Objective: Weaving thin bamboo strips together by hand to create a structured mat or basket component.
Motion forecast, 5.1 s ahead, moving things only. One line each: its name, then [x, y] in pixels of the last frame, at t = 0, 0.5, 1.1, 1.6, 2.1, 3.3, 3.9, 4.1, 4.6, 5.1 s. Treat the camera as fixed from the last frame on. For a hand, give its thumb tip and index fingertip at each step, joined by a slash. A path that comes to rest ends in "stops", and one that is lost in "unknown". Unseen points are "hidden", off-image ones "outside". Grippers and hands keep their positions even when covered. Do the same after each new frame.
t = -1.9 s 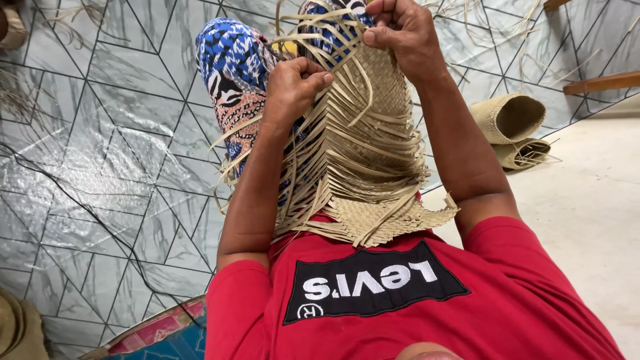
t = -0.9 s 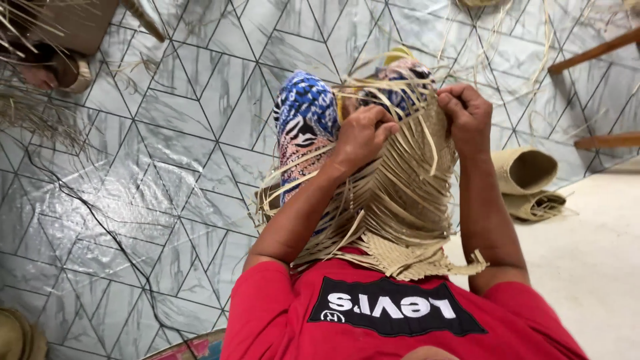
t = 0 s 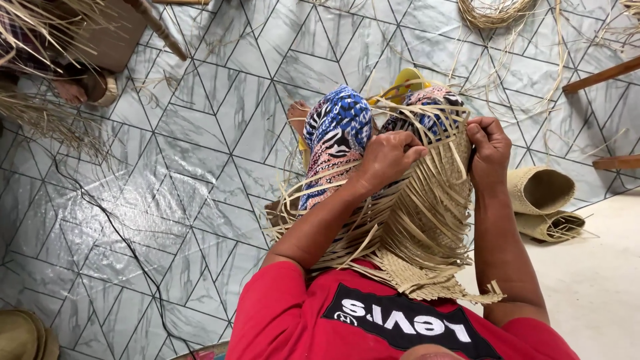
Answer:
partly woven bamboo strip mat: [415, 213] [417, 217] [415, 229] stops
left hand: [424, 151]/[415, 151] [415, 162]/[416, 158] [407, 162]/[408, 162] [408, 161]/[404, 162] [409, 156]/[403, 160] [412, 154]/[408, 155] [404, 158]/[405, 162] [408, 155]/[401, 159] [413, 155]/[408, 158] [412, 159]/[410, 159]
right hand: [472, 128]/[470, 126] [470, 141]/[485, 131] [432, 163]/[427, 160] [415, 160]/[425, 160] [421, 178]/[429, 174] [459, 155]/[463, 154] [417, 148]/[416, 155] [415, 157]/[425, 163] [469, 195]/[476, 184] [424, 173]/[430, 175]

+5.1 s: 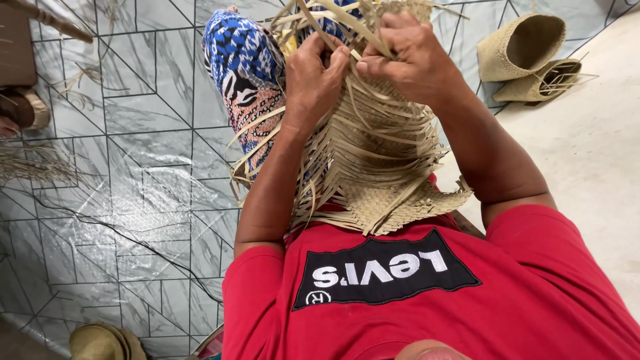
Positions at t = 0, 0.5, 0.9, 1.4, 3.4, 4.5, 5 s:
partly woven bamboo strip mat: [372, 138] [379, 138] [374, 128] [374, 130] [367, 122] [370, 127] [368, 129]
left hand: [342, 50]/[341, 52] [341, 47]/[338, 48] [344, 45]/[345, 47] [339, 40]/[338, 39] [334, 39]/[332, 50] [337, 44]/[336, 42] [335, 33]/[329, 41]
right hand: [356, 67]/[365, 66] [354, 44]/[351, 28] [352, 21]/[350, 18] [336, 21]/[347, 16] [571, 69]/[571, 56] [336, 24]/[343, 17] [345, 29]/[337, 25]

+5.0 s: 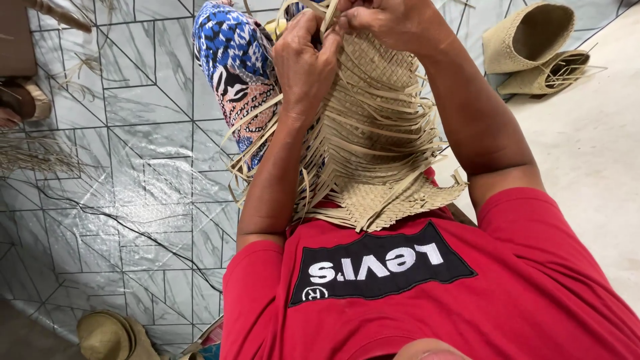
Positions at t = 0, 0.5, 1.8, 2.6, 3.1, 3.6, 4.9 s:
partly woven bamboo strip mat: [370, 125] [369, 127] [366, 114] [351, 133] [338, 126] [341, 125] [350, 123]
left hand: [337, 24]/[330, 32] [338, 31]/[329, 29] [330, 30]/[310, 25] [320, 23]/[303, 34] outside [179, 4]/outside [73, 151]/outside
right hand: [347, 20]/[338, 16] [354, 69]/[368, 58] unknown

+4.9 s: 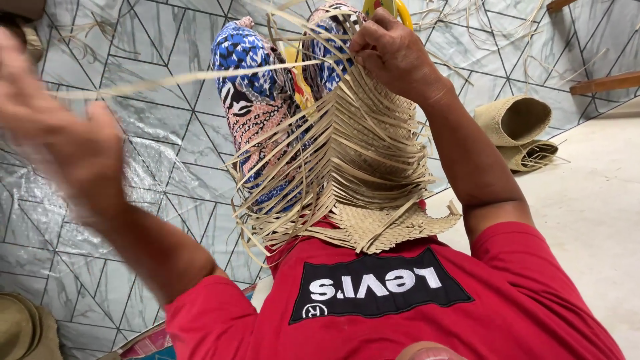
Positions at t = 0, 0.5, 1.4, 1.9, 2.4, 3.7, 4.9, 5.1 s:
partly woven bamboo strip mat: [360, 150] [366, 153] [363, 153] [366, 151] [364, 151] [381, 147] [370, 140] [369, 143]
left hand: [78, 103]/outside [357, 75]/[358, 58] [137, 268]/[66, 227] outside/[115, 350] [98, 355]/[100, 357] [347, 73]/[339, 82] [348, 65]/[342, 71] [345, 64]/[339, 73]
right hand: [364, 50]/[358, 50] [363, 52]/[363, 46] [359, 59]/[362, 45] [364, 66]/[362, 47] [352, 64]/[369, 44] [394, 48]/[394, 38] [395, 34]/[397, 39] [402, 34]/[404, 40]

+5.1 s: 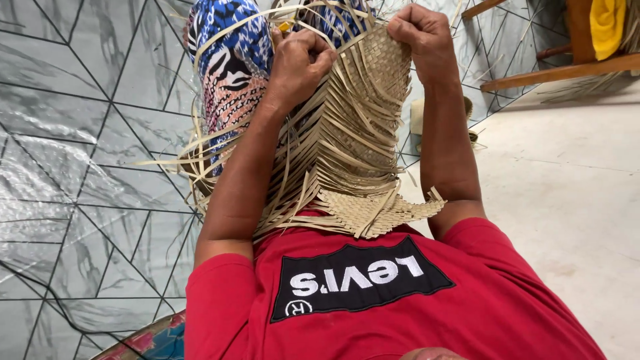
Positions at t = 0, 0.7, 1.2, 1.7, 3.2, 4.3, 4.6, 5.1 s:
partly woven bamboo strip mat: [355, 132] [356, 134] [354, 134] [348, 148] [347, 148] [348, 147] [350, 146] [355, 134]
left hand: [330, 51]/[323, 60] [327, 55]/[323, 60] [335, 54]/[330, 60] [332, 60]/[333, 59] [319, 65]/[322, 68] [324, 55]/[324, 61] [325, 53]/[327, 57] [331, 49]/[328, 54]
right hand: [391, 23]/[392, 29] [411, 40]/[412, 41] [412, 36]/[418, 24] [339, 39]/[336, 32] [339, 74]/[342, 70] [329, 48]/[331, 45] [342, 75]/[345, 77] [461, 32]/[463, 16]

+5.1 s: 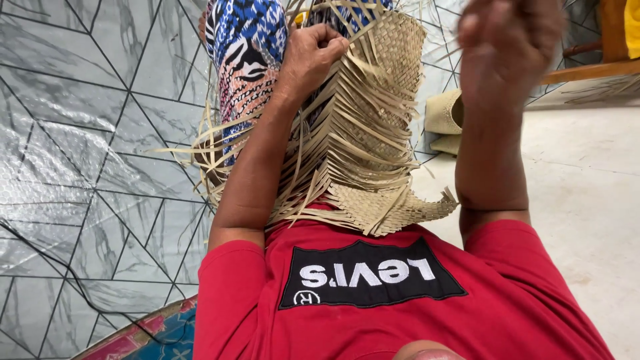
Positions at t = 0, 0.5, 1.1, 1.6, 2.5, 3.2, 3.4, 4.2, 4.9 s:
partly woven bamboo strip mat: [365, 130] [359, 138] [362, 140] [358, 144] [359, 140] [356, 141] [359, 143] [352, 141] [353, 140]
left hand: [345, 43]/[342, 48] [349, 43]/[347, 50] [346, 50]/[340, 52] [345, 54]/[347, 57] [351, 46]/[351, 49] [355, 48]/[351, 45] [352, 49]/[345, 42] [342, 38]/[343, 42] [352, 35]/[352, 38]
right hand: [478, 24]/[482, 7] [358, 59]/[371, 63] [403, 10]/[402, 20] [361, 38]/[355, 39] [385, 61]/[384, 66] [373, 56]/[380, 61] [367, 24]/[369, 34] [354, 55]/[362, 50] [362, 57]/[364, 63]

